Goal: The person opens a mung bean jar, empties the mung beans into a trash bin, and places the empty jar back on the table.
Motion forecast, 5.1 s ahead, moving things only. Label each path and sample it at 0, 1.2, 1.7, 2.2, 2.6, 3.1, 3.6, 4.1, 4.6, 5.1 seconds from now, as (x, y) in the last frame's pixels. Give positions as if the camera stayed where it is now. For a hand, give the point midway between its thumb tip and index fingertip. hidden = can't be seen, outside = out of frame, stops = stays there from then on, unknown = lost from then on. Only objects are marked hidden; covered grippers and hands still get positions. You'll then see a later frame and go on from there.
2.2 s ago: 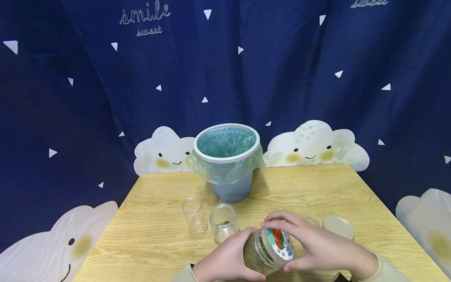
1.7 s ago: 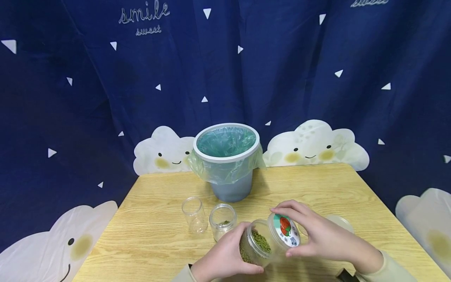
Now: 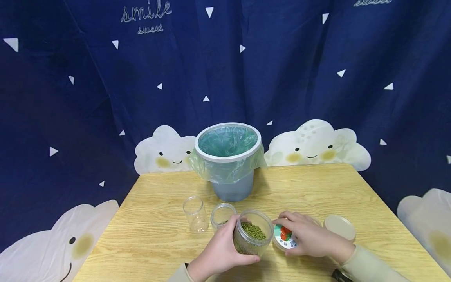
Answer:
right hand: (278, 237) (279, 245) (279, 247) (279, 247) (278, 245) (279, 232) (281, 221) (283, 205) (283, 191) (282, 169)

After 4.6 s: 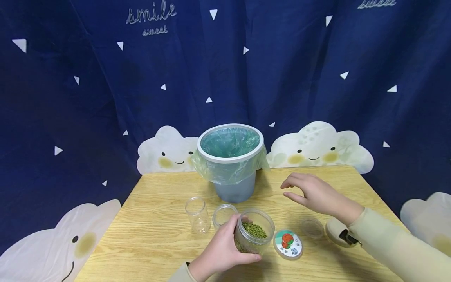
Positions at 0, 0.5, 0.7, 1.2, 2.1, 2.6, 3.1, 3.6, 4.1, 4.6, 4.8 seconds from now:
clear plastic mung bean jar: (254, 233) (252, 235) (252, 235) (252, 237) (249, 240) (249, 241) (249, 240) (244, 233) (225, 207) (206, 175) (200, 163)
left hand: (258, 235) (256, 236) (256, 237) (256, 239) (253, 241) (252, 242) (253, 243) (248, 235) (230, 208) (208, 178) (201, 165)
right hand: (285, 192) (284, 170) (281, 162) (276, 151) (265, 148) (261, 150) stops

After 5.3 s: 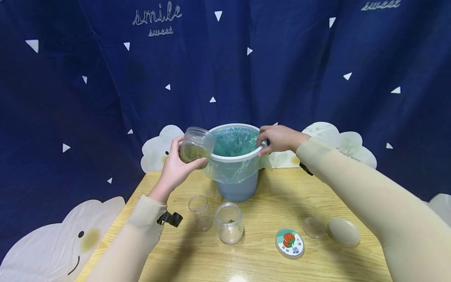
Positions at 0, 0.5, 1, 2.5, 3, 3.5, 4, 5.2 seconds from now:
clear plastic mung bean jar: (197, 148) (196, 141) (197, 141) (195, 141) (196, 141) (197, 140) (198, 139) (202, 138)
left hand: (198, 148) (198, 141) (198, 143) (194, 141) (195, 140) (195, 139) (195, 138) (197, 134)

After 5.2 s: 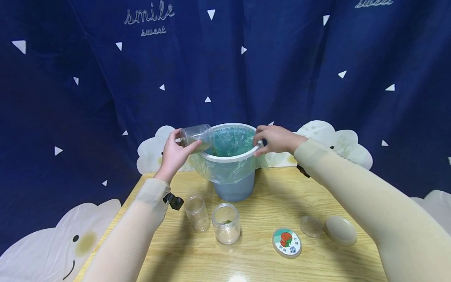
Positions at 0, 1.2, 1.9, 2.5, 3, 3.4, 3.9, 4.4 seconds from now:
clear plastic mung bean jar: (197, 139) (198, 137) (200, 137) (200, 136) (201, 135) (204, 135) (208, 136) (212, 138)
left hand: (192, 135) (194, 134) (195, 133) (195, 131) (197, 128) (201, 128) (207, 130) (213, 132)

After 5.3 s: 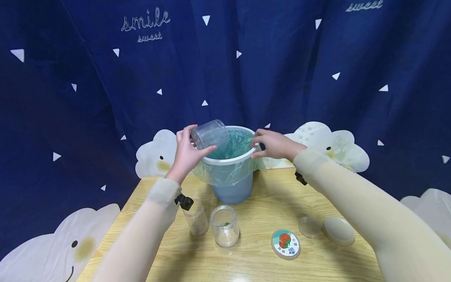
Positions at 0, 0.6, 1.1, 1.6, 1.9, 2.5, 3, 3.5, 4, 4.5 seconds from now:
clear plastic mung bean jar: (209, 136) (208, 140) (211, 150) (212, 161) (213, 169) (224, 188) (238, 214) (246, 239) (248, 252) (248, 257)
left hand: (208, 136) (206, 145) (213, 153) (215, 166) (216, 173) (229, 192) (243, 217) (251, 242) (250, 256) (249, 261)
right hand: (254, 154) (253, 147) (260, 149) (265, 158) (269, 166) (277, 180) (283, 188) (286, 198) (287, 202) (288, 205)

